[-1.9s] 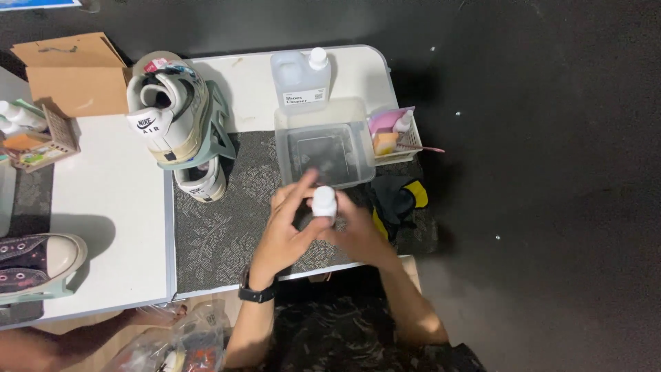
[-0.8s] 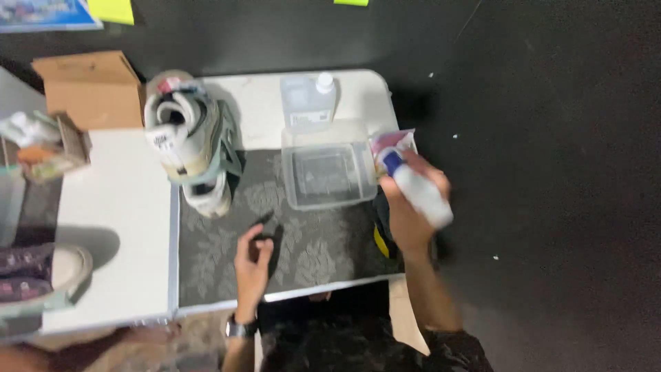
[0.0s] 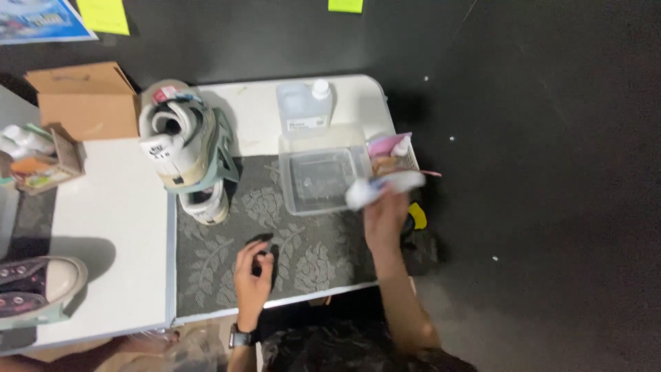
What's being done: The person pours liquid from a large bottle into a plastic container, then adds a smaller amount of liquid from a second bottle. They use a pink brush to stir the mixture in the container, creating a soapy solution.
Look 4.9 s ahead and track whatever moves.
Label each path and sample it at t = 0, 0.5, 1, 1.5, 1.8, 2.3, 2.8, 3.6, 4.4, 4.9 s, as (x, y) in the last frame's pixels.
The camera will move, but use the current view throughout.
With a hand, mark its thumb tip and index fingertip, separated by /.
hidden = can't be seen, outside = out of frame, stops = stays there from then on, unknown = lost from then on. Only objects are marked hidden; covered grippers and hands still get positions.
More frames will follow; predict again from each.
small white bottle with blue label: (384, 187) (357, 194) (343, 207) (350, 180) (363, 183) (365, 182) (337, 191) (383, 178) (319, 235) (331, 238)
left hand: (268, 258)/(267, 246) (268, 258)/(269, 248) (266, 256)/(269, 250) (264, 260)/(266, 252) (268, 258)/(269, 248) (269, 259)/(270, 249) (269, 258)/(271, 250) (268, 253)/(267, 244) (302, 226)/(322, 206) (320, 221)/(336, 202)
right hand: (369, 195)/(377, 183) (368, 196)/(371, 182) (348, 202)/(350, 181) (358, 184)/(362, 173) (337, 196)/(344, 179) (351, 188)/(356, 176) (347, 188)/(362, 167) (372, 191)/(364, 175) (313, 256)/(312, 232) (340, 231)/(324, 239)

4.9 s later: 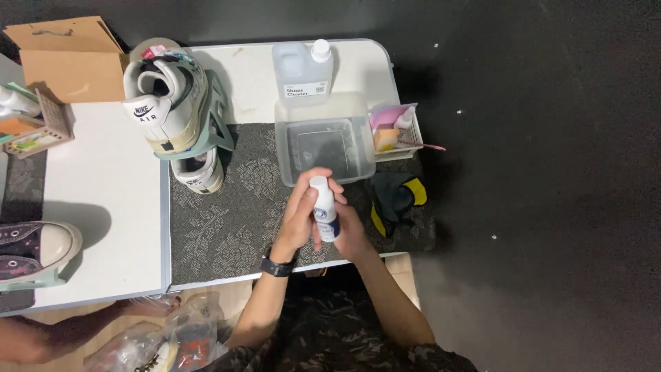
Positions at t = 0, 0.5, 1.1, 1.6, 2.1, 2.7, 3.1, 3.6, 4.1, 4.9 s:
small white bottle with blue label: (324, 208) (328, 204) (339, 181) (365, 115) (339, 100) (331, 116) (337, 99) (347, 94) (366, 93) (345, 95)
left hand: (312, 189)/(330, 169) (317, 172)/(337, 173) (341, 179)/(335, 166) (351, 181)/(361, 170) (268, 247)/(269, 242) stops
right hand: (334, 201)/(318, 209) (341, 200)/(320, 210) (351, 176)/(339, 173) (371, 133)/(365, 125) (336, 110)/(331, 94) (335, 119)/(319, 108) (340, 108)/(327, 92) (346, 102)/(340, 82) (358, 114)/(375, 80) (346, 103)/(342, 80)

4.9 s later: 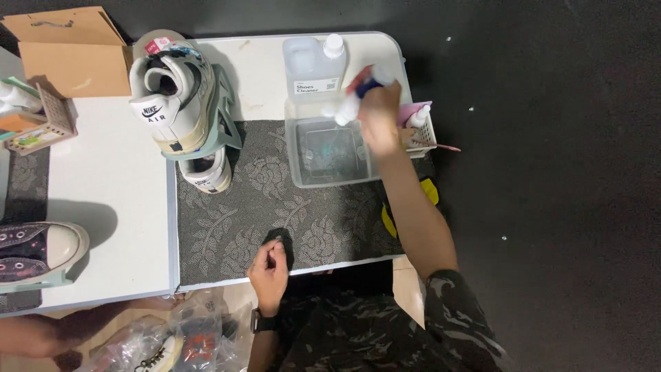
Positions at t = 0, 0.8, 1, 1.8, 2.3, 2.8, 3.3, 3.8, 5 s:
small white bottle with blue label: (362, 95) (392, 126) (375, 182) (326, 240) (334, 246) (449, 116) (406, 110) (400, 116) (400, 116)
pink brush: (440, 146) (440, 146) (440, 146) (440, 146) (440, 146) (440, 146) (440, 146) (440, 146) (341, 149)
left hand: (279, 247)/(280, 243) (276, 245)/(279, 242) (287, 239)/(289, 231) (300, 222)/(307, 216) (327, 228)/(321, 211) (290, 236)/(291, 246) (285, 239)/(294, 257) (286, 239)/(295, 256) (274, 127)/(281, 135)
right hand: (364, 104)/(360, 80) (399, 126)/(409, 120) (397, 186)/(384, 182) (336, 239)/(325, 229) (340, 237)/(327, 245) (439, 125)/(466, 111) (396, 120)/(414, 116) (437, 136)/(439, 131) (342, 153)/(350, 161)

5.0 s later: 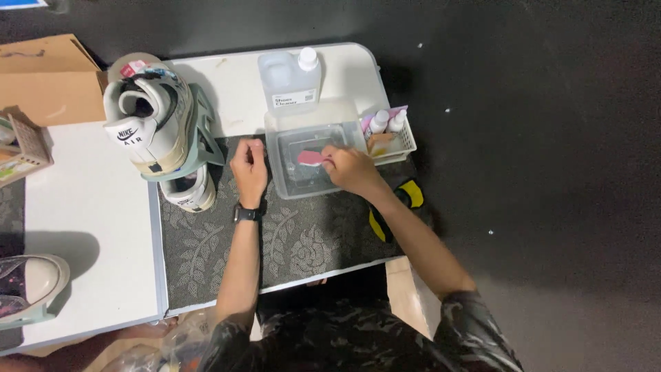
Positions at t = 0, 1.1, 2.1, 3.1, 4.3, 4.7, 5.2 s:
pink brush: (322, 159) (324, 156) (323, 141) (314, 143) (319, 160) (301, 147) (321, 144)
left hand: (254, 142)/(262, 150) (253, 144)/(261, 165) (258, 144)/(264, 168) (261, 143)/(266, 167) (267, 151)/(268, 167) (248, 142)/(262, 151) (237, 145)/(245, 143)
right hand: (324, 163)/(332, 170) (328, 161)/(330, 168) (326, 157)/(328, 166) (320, 163)/(317, 169) (326, 170)/(330, 177) (313, 160)/(314, 166) (324, 159)/(328, 166)

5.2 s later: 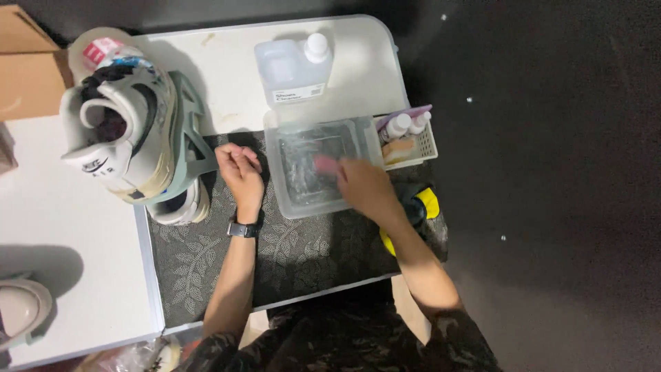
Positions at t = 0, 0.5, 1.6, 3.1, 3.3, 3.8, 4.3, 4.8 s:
pink brush: (335, 167) (312, 169) (323, 158) (311, 150) (308, 157) (325, 150) (323, 166) (323, 167)
left hand: (231, 151)/(241, 149) (258, 146)/(250, 136) (272, 153)/(264, 125) stops
right hand: (334, 171)/(338, 178) (323, 173)/(325, 179) (326, 168)/(327, 166) (317, 161)/(317, 157) (316, 163)/(316, 160) (328, 169)/(328, 165) (331, 175)/(333, 173) (331, 167)/(331, 165)

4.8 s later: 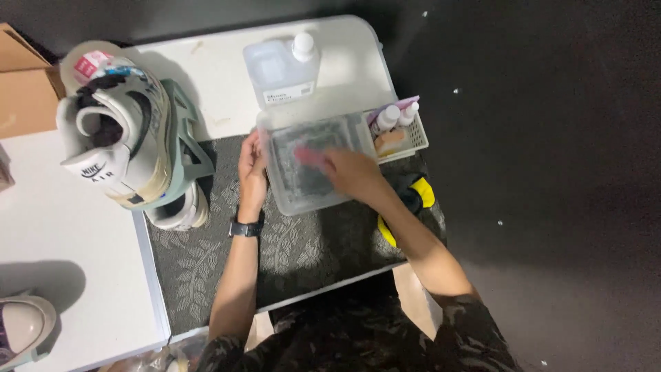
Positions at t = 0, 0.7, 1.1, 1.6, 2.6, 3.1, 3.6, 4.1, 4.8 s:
pink brush: (318, 159) (331, 150) (316, 169) (349, 173) (328, 170) (330, 196) (340, 179) (321, 183) (342, 177)
left hand: (264, 147)/(260, 123) (249, 148)/(258, 122) (251, 144)/(260, 115) (259, 108)/(270, 105) (254, 114)/(275, 113) stops
right hand: (326, 159)/(326, 157) (332, 169)/(334, 172) (326, 170)/(326, 174) (354, 179)/(357, 188) (334, 180)/(338, 187) (334, 201)/(339, 201) (338, 189)/(343, 190) (329, 189)/(334, 193) (340, 185)/(347, 183)

